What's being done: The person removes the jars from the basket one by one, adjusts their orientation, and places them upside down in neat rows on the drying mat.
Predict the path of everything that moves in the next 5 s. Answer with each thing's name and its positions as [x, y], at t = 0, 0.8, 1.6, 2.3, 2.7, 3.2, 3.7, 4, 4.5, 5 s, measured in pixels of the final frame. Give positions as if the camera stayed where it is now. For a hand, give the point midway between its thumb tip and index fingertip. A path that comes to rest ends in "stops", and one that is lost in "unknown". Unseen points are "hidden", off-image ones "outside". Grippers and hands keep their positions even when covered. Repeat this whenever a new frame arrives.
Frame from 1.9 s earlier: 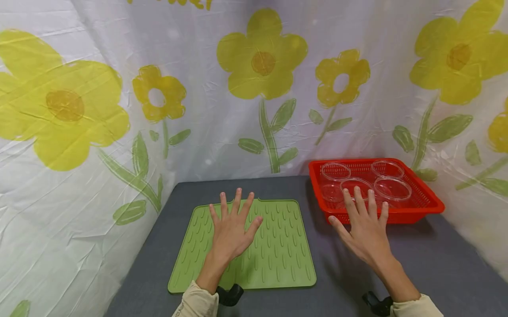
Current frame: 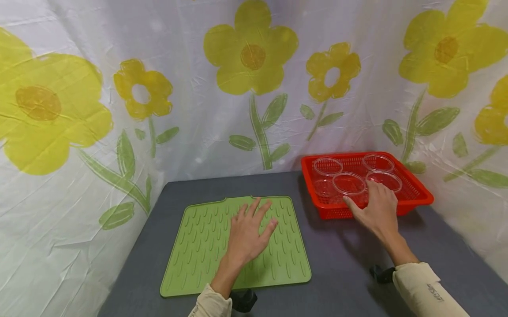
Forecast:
clear plastic jar: [344, 192] [344, 192] [344, 192] [345, 188] [348, 183] [346, 182] [329, 202] [318, 218] [307, 231] [299, 234]
left hand: [269, 210] [275, 216] [278, 221] [279, 221] [278, 220] [282, 219] [288, 216] [298, 222] [300, 229] [290, 232]
right hand: [350, 190] [345, 180] [343, 184] [346, 181] [349, 176] [346, 174] [327, 194] [314, 210] [303, 225] [304, 229]

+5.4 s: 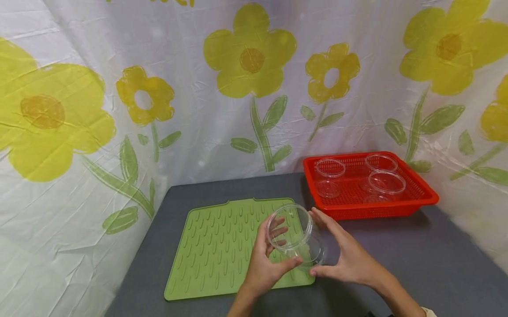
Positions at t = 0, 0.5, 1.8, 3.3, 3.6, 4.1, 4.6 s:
clear plastic jar: [296, 237] [297, 240] [301, 255] [304, 256] [303, 256] [297, 261] [297, 265]
left hand: [283, 233] [283, 236] [292, 246] [275, 245] [274, 246] [290, 261] [298, 267]
right hand: [305, 239] [302, 242] [300, 256] [315, 250] [314, 250] [306, 255] [299, 259]

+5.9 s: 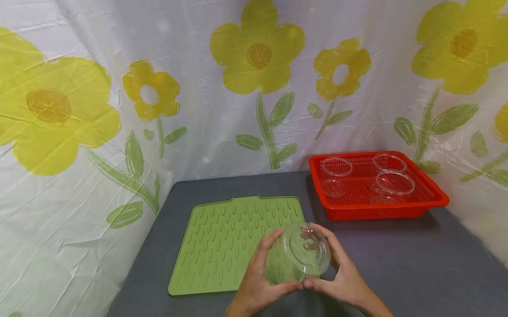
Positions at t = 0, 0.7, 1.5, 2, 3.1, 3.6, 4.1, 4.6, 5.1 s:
clear plastic jar: [298, 254] [291, 233] [264, 217] [239, 210] [208, 211] stops
left hand: [287, 256] [234, 228] [196, 244] [197, 247] stops
right hand: [303, 251] [292, 231] [264, 207] [239, 200] [205, 201] unknown

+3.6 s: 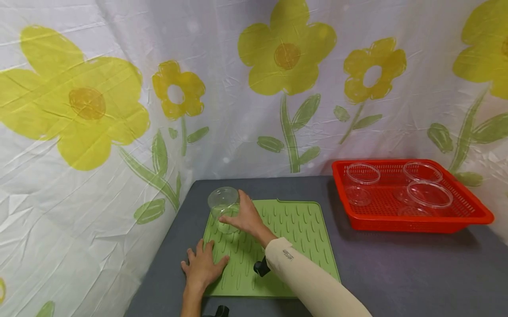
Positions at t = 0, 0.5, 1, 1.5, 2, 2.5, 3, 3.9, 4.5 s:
clear plastic jar: [422, 203] [422, 203] [422, 203] [422, 203] [422, 203] [422, 203] [420, 201] [426, 194] [412, 180]
left hand: [216, 249] [216, 248] [217, 248] [217, 248] [217, 248] [217, 248] [217, 248] [217, 247] [221, 229]

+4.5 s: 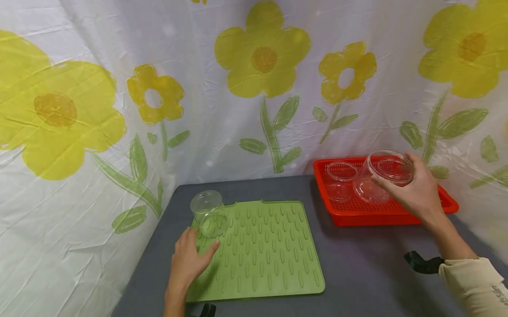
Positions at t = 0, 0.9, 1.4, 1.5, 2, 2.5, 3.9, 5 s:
clear plastic jar: [383, 176] [308, 209] [294, 218] [293, 219] [289, 218] [290, 217] [292, 228] [294, 229]
left hand: [205, 234] [275, 211] [283, 214] [282, 215] [276, 213] [274, 212] [285, 217] [274, 216]
right hand: [384, 163] [303, 197] [288, 207] [287, 208] [293, 213] [290, 215] [287, 231] [298, 226]

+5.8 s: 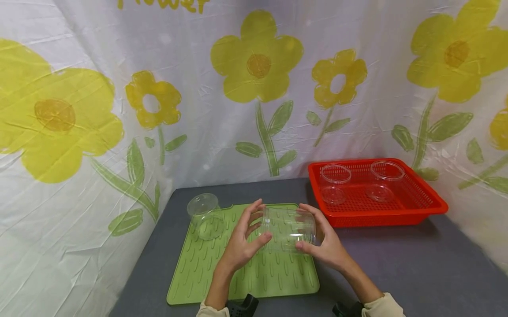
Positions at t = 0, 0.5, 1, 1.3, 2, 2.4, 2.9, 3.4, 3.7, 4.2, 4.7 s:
clear plastic jar: [287, 229] [282, 231] [285, 234] [286, 235] [287, 236] [285, 230] [285, 228] [279, 227] [277, 224] [270, 219] [252, 213]
left hand: [261, 216] [275, 226] [286, 236] [286, 236] [284, 236] [280, 230] [276, 227] [266, 227] [240, 226] [190, 240] [200, 256]
right hand: [293, 223] [289, 227] [285, 229] [285, 230] [283, 229] [288, 224] [286, 223] [279, 222] [276, 219] [267, 210] [251, 202]

